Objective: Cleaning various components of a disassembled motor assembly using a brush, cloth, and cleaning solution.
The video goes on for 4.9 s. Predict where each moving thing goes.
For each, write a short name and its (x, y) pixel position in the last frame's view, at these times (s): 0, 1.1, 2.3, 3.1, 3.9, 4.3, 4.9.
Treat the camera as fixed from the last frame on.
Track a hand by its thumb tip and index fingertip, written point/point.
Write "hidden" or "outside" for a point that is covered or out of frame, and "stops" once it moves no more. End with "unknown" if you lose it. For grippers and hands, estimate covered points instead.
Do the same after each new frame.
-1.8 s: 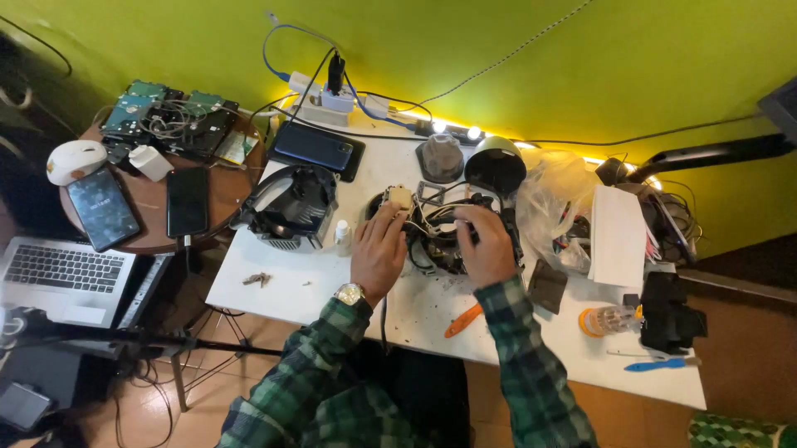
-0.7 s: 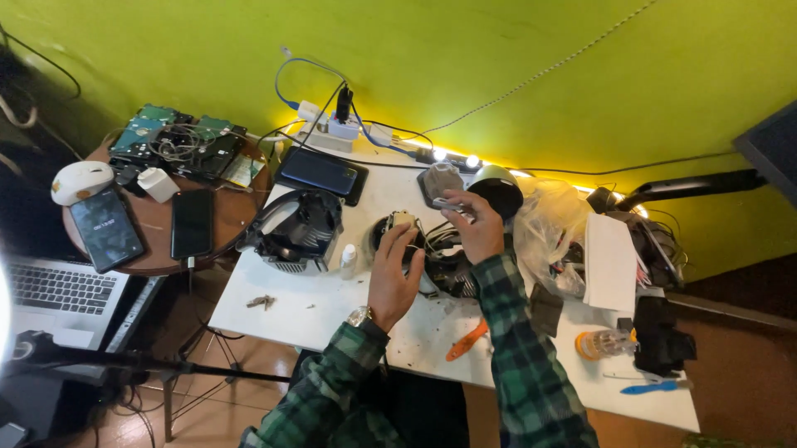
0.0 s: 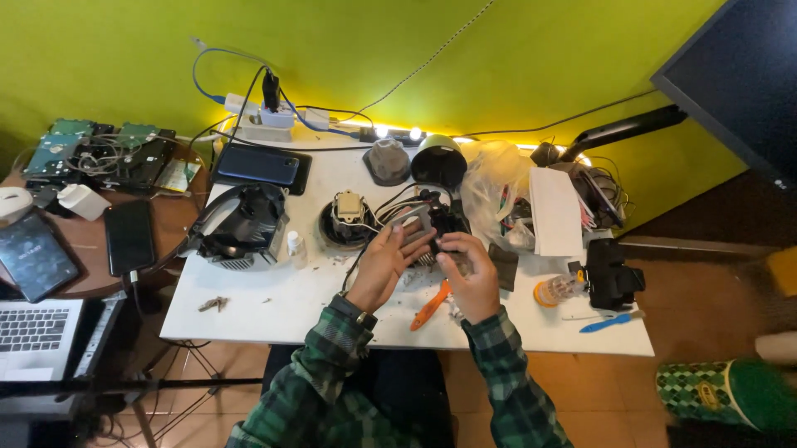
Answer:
gray square frame gasket: (453, 258) (350, 244) (354, 236) (395, 244) stops
small white spray bottle: (295, 248) (295, 248) (426, 291) (443, 284) (447, 298) (440, 302) (431, 305)
left hand: (401, 225)/(406, 210) (319, 235)/(351, 220) (326, 235)/(349, 208) (368, 238)/(395, 220) (374, 240)/(399, 221) stops
right hand: (438, 254)/(444, 244) (373, 267)/(377, 257) (445, 276)/(413, 231) (431, 278)/(450, 254) (437, 290)/(449, 271) (428, 297)/(442, 277) (420, 298)/(431, 280)

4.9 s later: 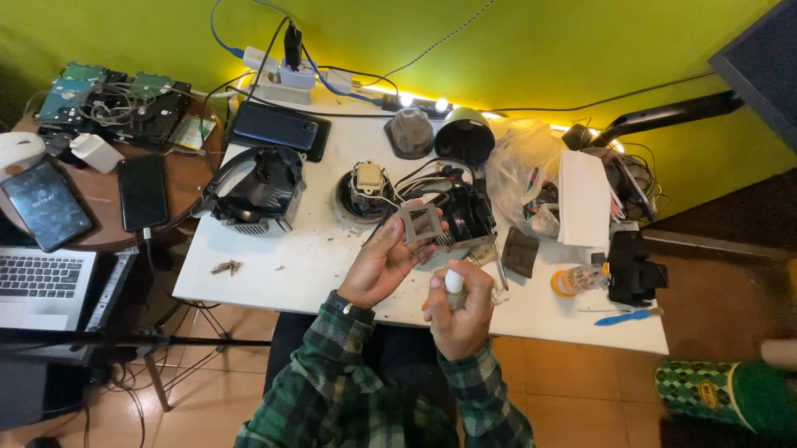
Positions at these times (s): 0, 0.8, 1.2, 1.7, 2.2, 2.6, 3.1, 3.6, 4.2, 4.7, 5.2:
gray square frame gasket: (421, 224) (416, 222) (402, 223) (406, 221) (408, 219) (416, 229) (413, 225) (411, 229) (409, 225) (409, 233) (413, 237)
small white spray bottle: (455, 289) (474, 281) (433, 271) (424, 273) (418, 271) stops
crumpled stained white cloth: (498, 292) (498, 292) (498, 292) (498, 292) (491, 290) (446, 221) (427, 242) (430, 223) (450, 231) (418, 217) (418, 216)
left hand: (397, 220)/(420, 199) (390, 216)/(418, 198) (375, 212)/(411, 200) (377, 213)/(411, 197) (380, 213)/(411, 194) (398, 224)/(420, 204) (393, 220)/(410, 198) (395, 225)/(414, 206) (383, 219)/(405, 198) (403, 226)/(417, 215) (402, 230)/(417, 216)
right hand: (441, 279)/(455, 262) (456, 274)/(487, 254) (419, 267)/(424, 256) (399, 277)/(424, 254) (488, 290)/(487, 281) (442, 215)/(447, 208) (431, 232)/(433, 229) (438, 223)/(437, 218) (451, 241)/(471, 218) (428, 224)/(422, 209) (439, 226)/(424, 217)

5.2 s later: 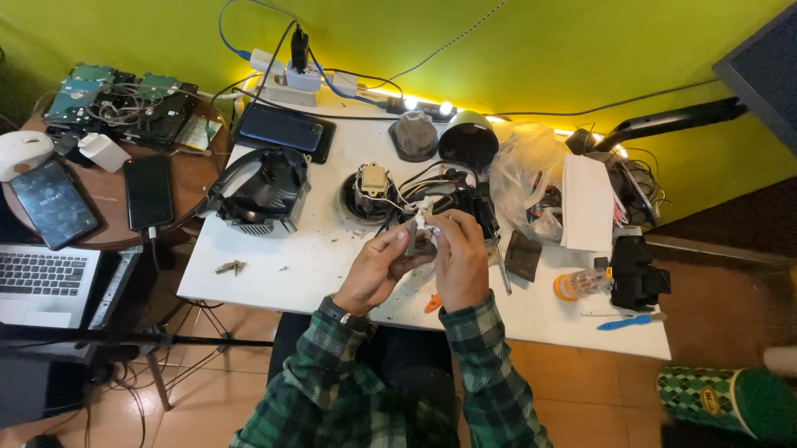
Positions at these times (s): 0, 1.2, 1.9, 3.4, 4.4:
gray square frame gasket: (417, 239) hidden (387, 207) (402, 219) (387, 223)
crumpled stained white cloth: (425, 218) (386, 218) (446, 218) (425, 224) (409, 241)
left hand: (406, 231)/(421, 218) (379, 210)/(396, 199) (360, 202)/(384, 182) (389, 218)/(392, 204) (373, 212)/(384, 192)
right hand: (443, 229)/(429, 219) (388, 223)/(379, 209) (450, 222)/(449, 209) (423, 220)/(422, 209) (405, 259)/(420, 219)

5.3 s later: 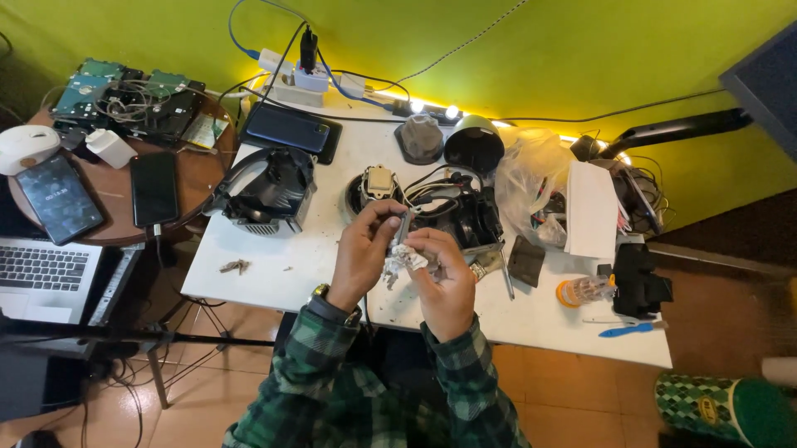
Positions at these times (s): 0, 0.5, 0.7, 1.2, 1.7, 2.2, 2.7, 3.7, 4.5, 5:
gray square frame gasket: (403, 229) (421, 260) (412, 229) (408, 220) (382, 218) (381, 218) (393, 215) (375, 227) (361, 243) (372, 248)
crumpled stained white cloth: (405, 260) (434, 244) (425, 242) (408, 252) (450, 232) (406, 254) (421, 241) (408, 234) (381, 266) (401, 245)
left hand: (395, 217)/(404, 207) (418, 236)/(427, 231) (395, 221)/(410, 213) (391, 219)/(407, 203) (363, 209)/(379, 187) (369, 210)/(380, 188) (395, 238)/(389, 190) (362, 214)/(380, 202) (342, 208)/(396, 204) (351, 206)/(404, 211)
right hand: (406, 255)/(408, 241) (441, 236)/(444, 221) (430, 240)/(436, 224) (412, 254)/(421, 236) (461, 233)/(475, 218) (386, 245)/(398, 236) (411, 227)/(416, 217) (403, 219)/(404, 211) (367, 258)/(362, 249) (393, 237)/(393, 227)

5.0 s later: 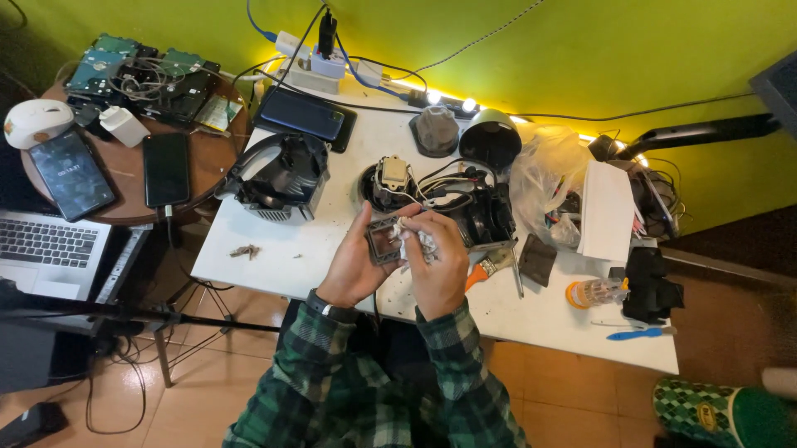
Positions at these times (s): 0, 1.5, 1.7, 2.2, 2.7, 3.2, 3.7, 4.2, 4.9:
gray square frame gasket: (385, 240) (366, 232) (360, 232) (394, 169) (394, 158) (392, 170) stops
crumpled stained white cloth: (415, 239) (504, 261) (521, 291) hidden hidden hidden hidden hidden hidden
left hand: (365, 197)/(418, 205) (362, 220)/(373, 238) (360, 211)/(359, 203) (383, 164)/(385, 147) (384, 150)/(381, 145) (382, 163)/(379, 160) (386, 161)/(380, 158) (384, 162)/(380, 159) (386, 162)/(378, 150)
right hand: (407, 231)/(407, 221) (502, 259)/(503, 249) (511, 283)/(516, 275) (453, 196)/(454, 184) (407, 161)/(413, 149) (405, 167)/(409, 158) stops

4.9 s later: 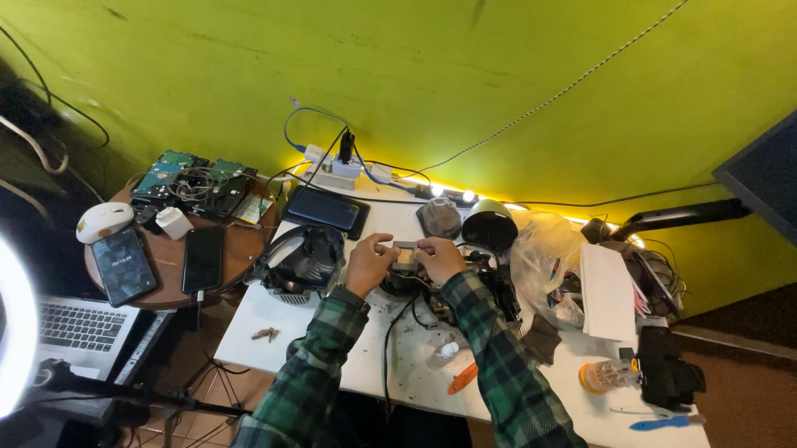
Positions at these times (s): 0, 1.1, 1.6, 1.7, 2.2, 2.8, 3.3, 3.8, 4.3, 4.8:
left hand: (396, 249)/(389, 239) (400, 257)/(394, 244) (398, 257)/(397, 239) (397, 252)/(396, 239) (394, 253)/(388, 247) (394, 250)/(391, 240) (402, 265)/(393, 236) (399, 260)/(397, 236) (405, 264)/(399, 236) (396, 251)/(402, 235)
right hand: (415, 253)/(419, 244) (410, 261)/(419, 249) (412, 261)/(416, 249) (409, 260)/(417, 249) (408, 254)/(414, 247) (410, 263)/(416, 249) stops

